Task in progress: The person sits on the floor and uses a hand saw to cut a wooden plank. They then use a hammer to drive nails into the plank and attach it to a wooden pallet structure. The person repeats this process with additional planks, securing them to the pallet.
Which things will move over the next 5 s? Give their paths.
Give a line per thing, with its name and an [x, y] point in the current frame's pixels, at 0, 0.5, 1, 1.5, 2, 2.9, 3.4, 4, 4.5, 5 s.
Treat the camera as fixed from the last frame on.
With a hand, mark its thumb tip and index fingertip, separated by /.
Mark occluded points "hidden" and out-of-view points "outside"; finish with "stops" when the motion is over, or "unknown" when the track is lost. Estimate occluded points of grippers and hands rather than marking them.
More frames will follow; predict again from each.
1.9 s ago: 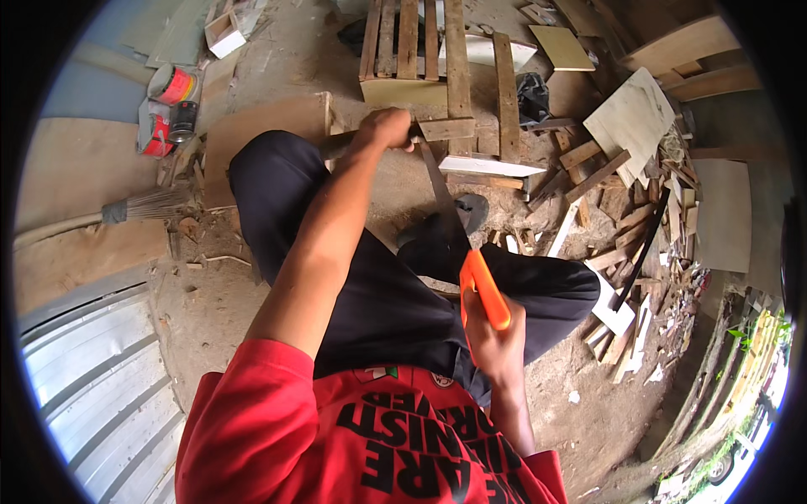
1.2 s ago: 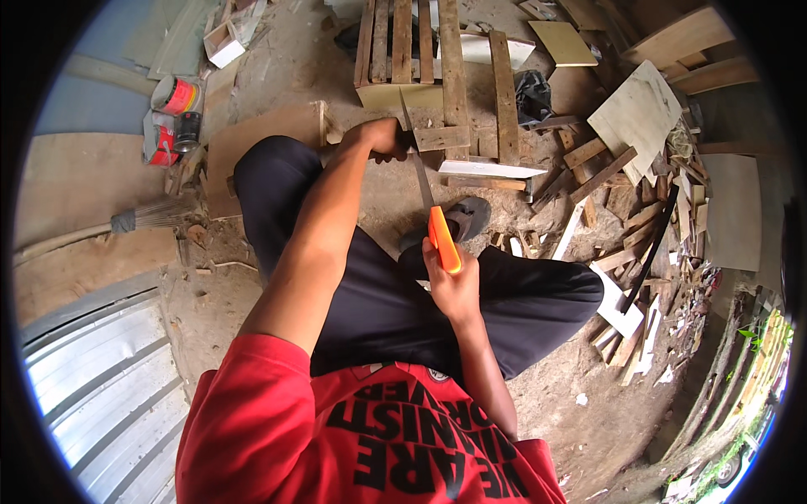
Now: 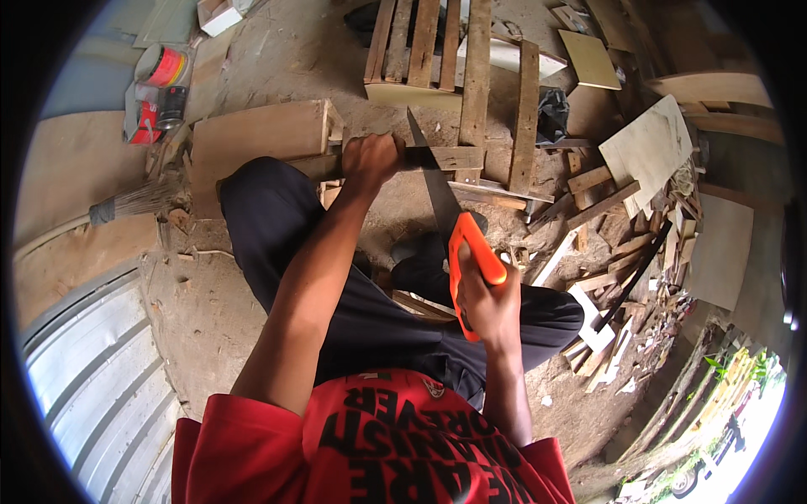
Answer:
hand saw with orange handle: [450, 214] [435, 239] [450, 246] [450, 239] [448, 248] [452, 232] [455, 259] [472, 282] [464, 270] [462, 273]
long wooden plank: [356, 163] [352, 155] [357, 142] [357, 138] [352, 135] [348, 126] [347, 137] [345, 157] stops
left hand: [396, 139]/[386, 150] [396, 132]/[380, 140] [398, 130]/[390, 147] [408, 148]/[393, 135] [394, 131]/[393, 124] [394, 129]/[387, 119] [390, 136]/[387, 131] [401, 127]/[381, 141] stops
right hand: [462, 254]/[464, 279] [431, 292]/[434, 302] [453, 305]/[454, 317] [452, 293]/[450, 299] [451, 306]/[449, 309] [455, 289]/[454, 298] [456, 322]/[462, 332] [481, 352]/[479, 337] [479, 346]/[473, 337] [481, 354]/[475, 337]

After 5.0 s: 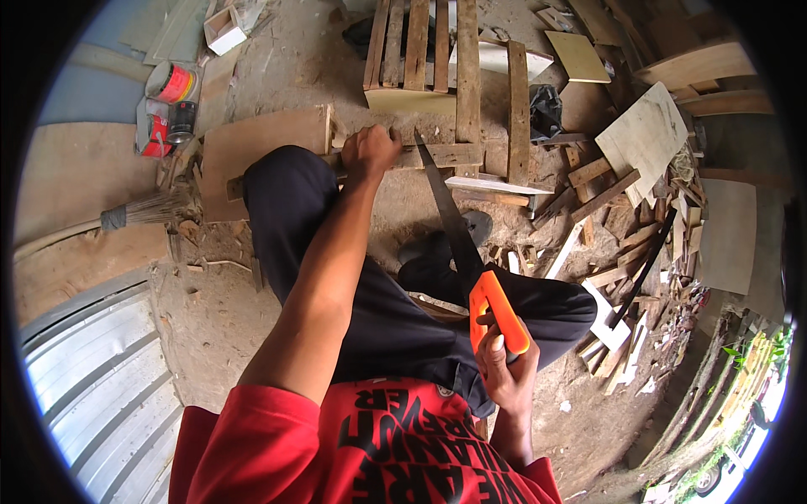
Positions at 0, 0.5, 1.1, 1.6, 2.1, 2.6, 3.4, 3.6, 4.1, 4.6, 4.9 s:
hand saw with orange handle: [465, 255] [466, 262] [449, 196] [450, 231] [442, 201] [435, 183] [441, 196] [440, 202] [438, 207] [434, 218] [446, 219]
left hand: [396, 132]/[381, 141] [401, 127]/[390, 139] [401, 131]/[389, 141] [398, 132]/[386, 138] [402, 138]/[393, 146] stops
right hand: [490, 334]/[483, 322] [493, 339]/[487, 327] [464, 220]/[458, 237] [447, 277]/[449, 257] [445, 229]/[443, 234] [432, 208]/[430, 211] [442, 216]/[440, 228] [440, 243]/[438, 245] [441, 242]/[439, 236] [422, 281]/[423, 287] [431, 279]/[430, 281]

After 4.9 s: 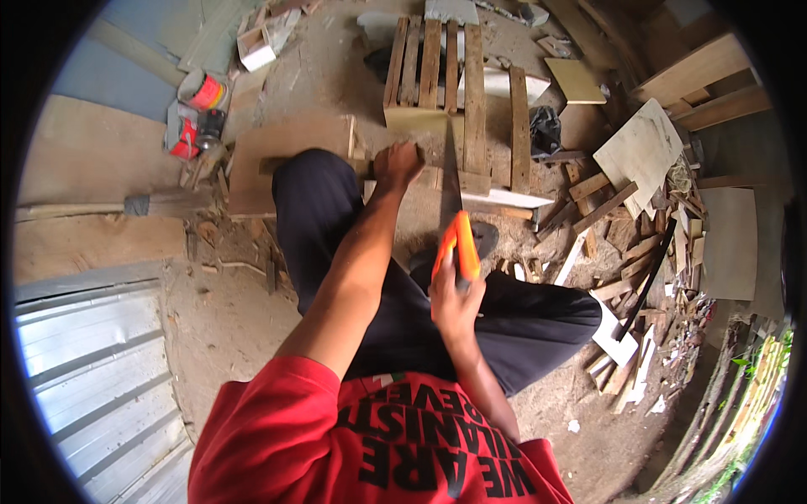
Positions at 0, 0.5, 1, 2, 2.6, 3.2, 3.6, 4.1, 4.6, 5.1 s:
hand saw with orange handle: [453, 209] [512, 231] [507, 225] [452, 214] [443, 205] [443, 211] [442, 214] [438, 227] [443, 220] [446, 225]
left hand: [416, 149]/[406, 156] [435, 187]/[436, 160] [440, 173]/[428, 163] [407, 143]/[406, 148] [414, 138]/[409, 146] [409, 150]/[407, 154] [408, 148]/[406, 153] [407, 148]/[405, 154] [408, 149]/[408, 155] [412, 152]/[412, 158]
right hand: [440, 263]/[439, 267] [486, 273]/[487, 281] [482, 268]/[485, 279] [445, 267]/[448, 278] [436, 264]/[438, 276] [440, 254]/[440, 272] [439, 262]/[440, 279] [437, 281]/[438, 289] [443, 270]/[442, 280] [446, 278]/[443, 287]

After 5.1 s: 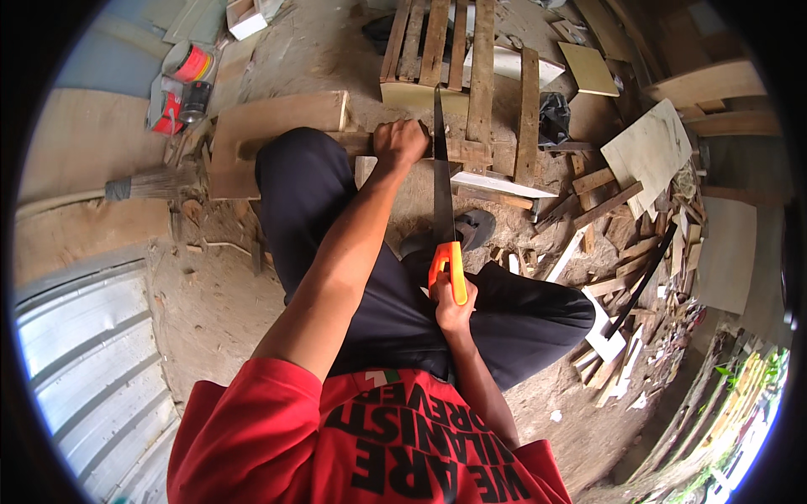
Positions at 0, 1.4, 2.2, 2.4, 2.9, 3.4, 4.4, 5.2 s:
hand saw with orange handle: [444, 214] [448, 145] [439, 194] [443, 217] [446, 228] [443, 193] [451, 153] [448, 177]
right hand: [440, 270]/[437, 280] [451, 196]/[445, 213] [435, 250]/[434, 259] [445, 274]/[442, 283] [449, 282]/[443, 291] [446, 248]/[443, 261] [455, 209]/[452, 226] [451, 238]/[448, 250]

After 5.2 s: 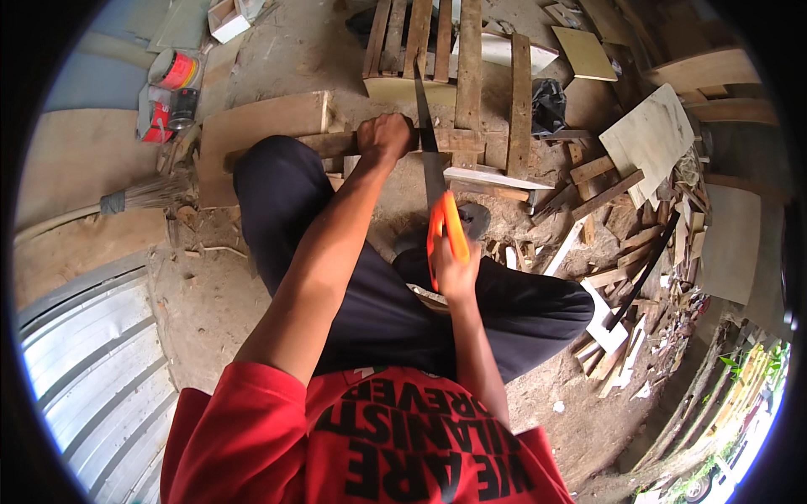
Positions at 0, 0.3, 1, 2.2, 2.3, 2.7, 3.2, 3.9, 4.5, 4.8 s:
hand saw with orange handle: [436, 176] [448, 236] [436, 169] [436, 156] [434, 138] [452, 248] [452, 234] [532, 212] [551, 221] [568, 257]
long wooden plank: [354, 142] [355, 143] [358, 143] [356, 141] [355, 143] [355, 141] [356, 137] [364, 123] [387, 124] [408, 132]
left hand: [400, 126]/[398, 133] [400, 124]/[397, 131] [400, 125]/[398, 130] [400, 123]/[396, 130] [398, 123]/[396, 129] [400, 120]/[397, 128] [398, 114]/[395, 119] [411, 128]/[407, 100] [427, 138]/[434, 112] [452, 173]/[440, 141]
right hand: [441, 240]/[439, 252] [458, 297]/[450, 304] [445, 236]/[441, 246] [442, 218]/[438, 229] [438, 196]/[438, 213] [461, 307]/[458, 314] [461, 288]/[459, 296] [505, 265]/[497, 271] [503, 224]/[521, 230] [506, 248]/[561, 243]

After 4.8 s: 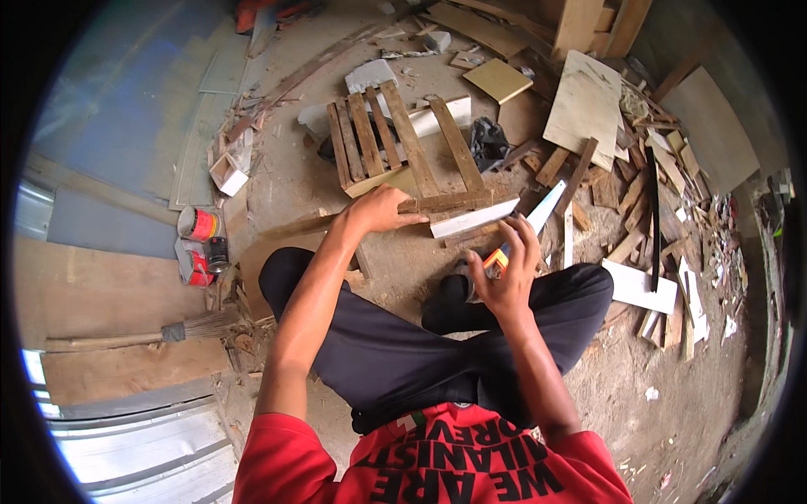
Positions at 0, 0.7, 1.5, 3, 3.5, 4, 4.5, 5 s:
hand saw with orange handle: [527, 227] [527, 227] [523, 237] [522, 244] stops
long wooden plank: [378, 210] [382, 238] [369, 220] [373, 221] [364, 224] [369, 219] [369, 226] [367, 226]
left hand: [421, 224]/[407, 208] [428, 273]/[417, 255] [405, 221]/[400, 206] [435, 236]/[439, 215] [404, 227]/[393, 196] [398, 228]/[393, 202] [398, 231]/[393, 204] [405, 225]/[398, 204]
right hand: [476, 251]/[507, 221] [466, 241]/[479, 254] [494, 264]/[507, 261] [482, 269]/[494, 269] [481, 263]/[489, 265] [481, 259]/[491, 264] [484, 257]/[489, 268] [535, 239]/[521, 244]

